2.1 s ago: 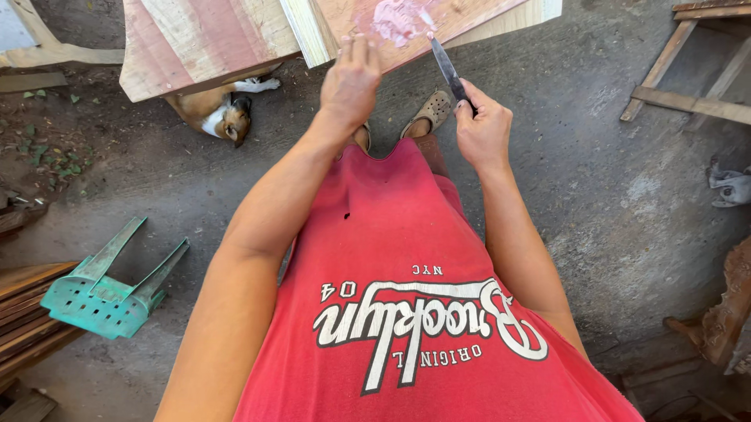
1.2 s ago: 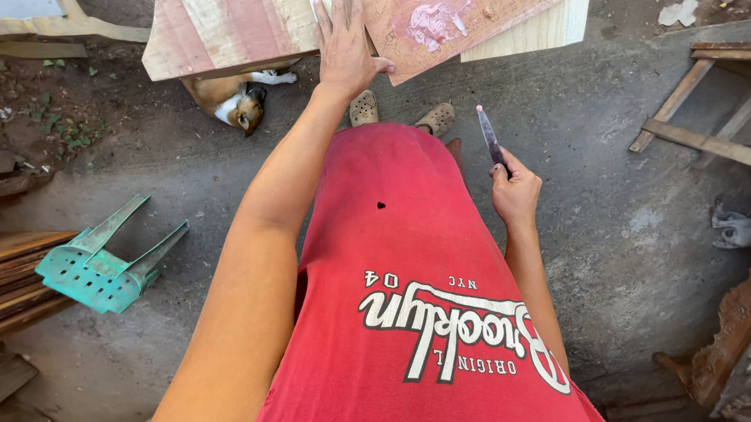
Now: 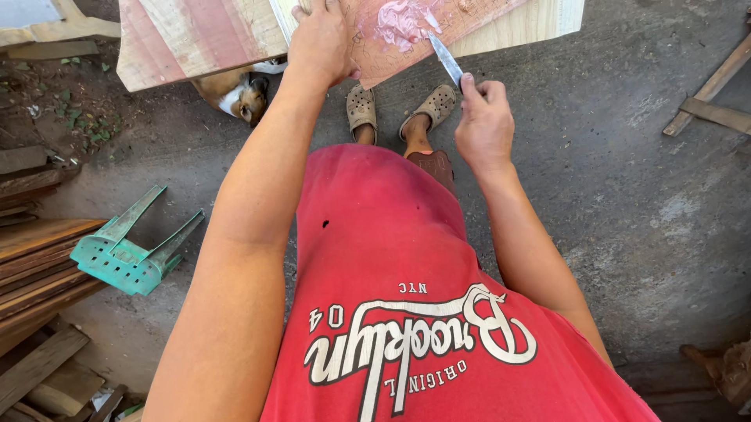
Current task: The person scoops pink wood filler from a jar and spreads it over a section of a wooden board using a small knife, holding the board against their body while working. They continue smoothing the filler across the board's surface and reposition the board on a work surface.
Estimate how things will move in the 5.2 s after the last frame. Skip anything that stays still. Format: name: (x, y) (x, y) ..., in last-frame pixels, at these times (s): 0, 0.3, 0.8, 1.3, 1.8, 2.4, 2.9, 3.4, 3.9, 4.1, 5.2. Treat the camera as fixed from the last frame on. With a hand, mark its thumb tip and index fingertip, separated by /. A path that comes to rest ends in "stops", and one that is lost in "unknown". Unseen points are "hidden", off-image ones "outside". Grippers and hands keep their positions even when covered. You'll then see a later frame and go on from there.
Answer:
small knife with dark handle: (448, 63) (454, 65) (448, 55) (452, 59) (431, 41) (454, 62) (460, 57) (421, 68) (441, 57) (420, 48) (419, 60)
left hand: (358, 74)/(330, 15) (361, 70)/(333, 7) (362, 74)/(337, 11) (366, 73)/(342, 7) (366, 67)/(343, 5) (363, 71)/(344, 11) (364, 73)/(340, 0) (361, 62)/outside (360, 73)/outside (359, 73)/outside (357, 72)/outside
right hand: (468, 103)/(465, 77) (464, 99)/(464, 72) (460, 91)/(460, 62) (458, 93)/(459, 64) (458, 77)/(451, 56) (467, 90)/(465, 70) (457, 83)/(456, 62) (449, 92)/(444, 71) (445, 84)/(446, 67) (445, 82)/(443, 63) (443, 89)/(439, 68)

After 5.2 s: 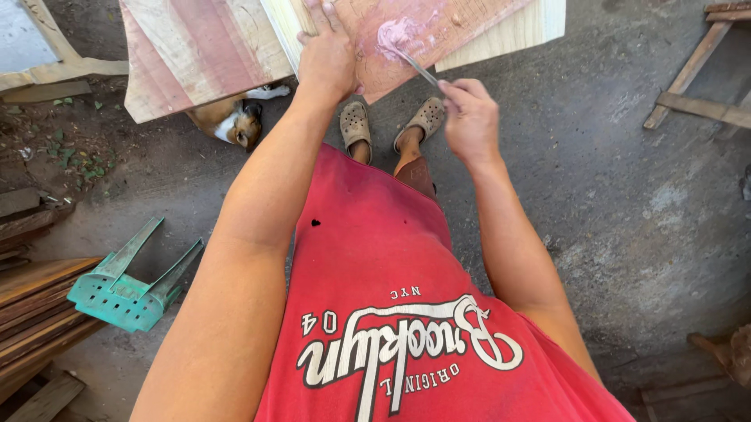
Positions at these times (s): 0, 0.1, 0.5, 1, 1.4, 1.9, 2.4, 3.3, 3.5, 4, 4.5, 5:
small knife with dark handle: (422, 73) (446, 67) (452, 71) (446, 74) (437, 70) (411, 87) (435, 60) (424, 69) (433, 69) (401, 72) (444, 69) (397, 71)
left hand: (359, 89)/(324, 10) (361, 88)/(329, 15) (360, 90)/(325, 15) (358, 93)/(322, 9) (358, 93)/(324, 13) (359, 92)/(323, 12) (360, 90)/(324, 14) (359, 87)/(329, 24) (359, 89)/(331, 30) (357, 90)/(333, 28) (358, 86)/(322, 13) (358, 86)/(325, 15)
right hand: (447, 98)/(442, 79) (448, 97)/(445, 77) (462, 101)/(459, 87) (463, 95)/(459, 85) (456, 92)/(452, 84) (434, 103)/(429, 93) (452, 82)/(443, 62) (429, 91)/(429, 74) (430, 91)/(429, 74) (423, 93)/(419, 78) (432, 85)/(429, 69) (424, 95)/(420, 77)

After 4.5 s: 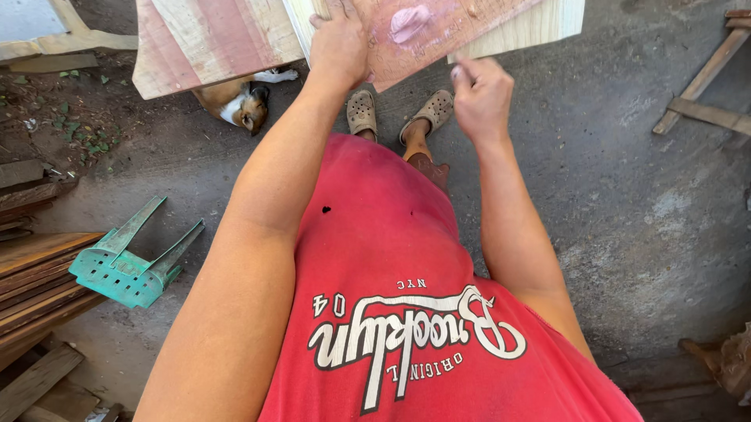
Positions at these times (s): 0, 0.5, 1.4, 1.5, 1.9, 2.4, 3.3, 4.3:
small knife with dark handle: (459, 60) (411, 59) (432, 49) (420, 67) (454, 65) (448, 56) (420, 84) (442, 42)
left hand: (370, 73)/outside (370, 72)/outside (372, 77)/(344, 5) (371, 78)/outside (370, 78)/outside (371, 81)/(342, 1) (373, 84)/(346, 4) (376, 76)/(353, 10)
right hand: (446, 76)/(444, 59) (437, 85)/(434, 67) (444, 82)/(441, 66) (441, 86)/(438, 69) (450, 85)/(449, 69) (461, 85)/(461, 70) (441, 104)/(437, 93) (465, 79)/(453, 61)

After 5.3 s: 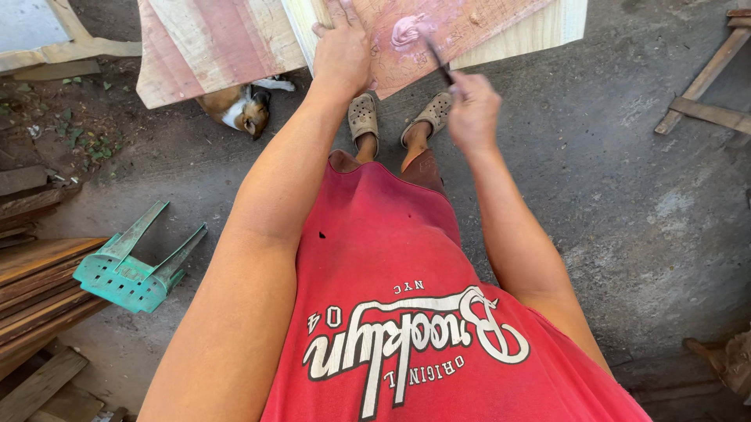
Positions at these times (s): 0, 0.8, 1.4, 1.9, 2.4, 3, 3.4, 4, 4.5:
small knife with dark handle: (439, 62) (430, 71) (413, 70) (429, 52) (463, 78) (456, 70) (447, 61) (430, 58) (451, 53)
reddish wooden board with pink filler: (441, 27) (443, 20) (437, 24) (440, 18) (435, 38) (436, 36) (446, 31) (454, 17) (451, 28)
left hand: (373, 85)/(340, 0) (367, 75)/(341, 5) (366, 80)/(336, 0) (366, 72)/outside (368, 72)/(348, 19) (374, 80)/(348, 12) (380, 81)/(352, 6) (379, 80)/(350, 2) (378, 68)/(355, 14)
right hand: (457, 88)/(454, 73) (462, 85)/(450, 71) (438, 96)/(427, 76) (457, 82)/(444, 59) (481, 102)/(477, 86) (461, 103)/(457, 91) (455, 99)/(453, 88) (462, 78)/(453, 58) (465, 81)/(461, 64)

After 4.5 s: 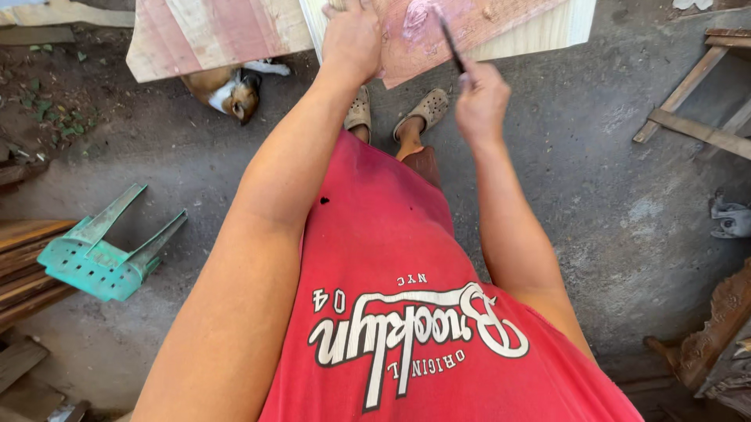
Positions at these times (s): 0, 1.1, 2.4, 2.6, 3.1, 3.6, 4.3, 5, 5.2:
small knife with dark handle: (452, 47) (463, 45) (428, 36) (437, 26) (436, 35) (497, 57) (530, 119) (559, 78) (559, 73)
reddish wooden board with pink filler: (452, 22) (444, 34) (453, 14) (454, 16) (454, 9) (457, 15) (430, 10) outside outside
left hand: (376, 58)/(357, 0) (377, 65)/(365, 20) (375, 66)/outside (374, 59)/outside (374, 61)/outside (379, 40)/(380, 10) (387, 87)/(368, 37) (368, 74)/(360, 48) (367, 80)/(356, 44)
right hand: (464, 77)/(461, 59) (478, 63)/(470, 45) (461, 65)/(450, 49) (467, 63)/(457, 49) (452, 76)/(449, 51) (512, 96)/(509, 73) (538, 150)/(538, 133) (575, 106)/(571, 90) (578, 100)/(573, 84)

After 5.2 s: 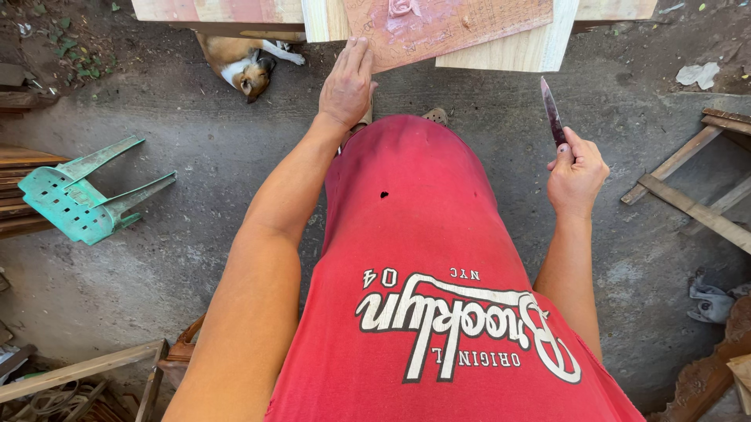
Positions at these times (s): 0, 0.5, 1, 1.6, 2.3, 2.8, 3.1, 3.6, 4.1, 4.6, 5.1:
small knife with dark handle: (553, 115) (549, 131) (530, 131) (506, 70) (483, 107) (478, 66) (489, 72) (477, 66) (482, 68) (436, 53) (516, 61)
reddish wooden board with pink filler: (442, 18) (439, 18) (446, 26) (415, 13) (414, 6) (396, 5) outside outside outside outside (386, 11)
left hand: (374, 85)/(370, 48) (374, 82)/(372, 43) (378, 70)/(384, 47) (359, 62)/(366, 30) (350, 59)/(359, 31) (339, 53)/(347, 25) (333, 48)/(340, 21) (316, 41)/(325, 5) (311, 33)/outside (315, 33)/outside (327, 43)/(336, 20)
right hand: (566, 144)/(564, 128) (560, 159)/(561, 145) (537, 160)/(525, 170) (492, 97)/(508, 75) (478, 133)/(487, 116) (473, 99)/(486, 80) (479, 107)/(495, 81) (480, 103)/(489, 73) (479, 104)/(493, 73) (447, 95)/(445, 63) (515, 93)/(521, 71)

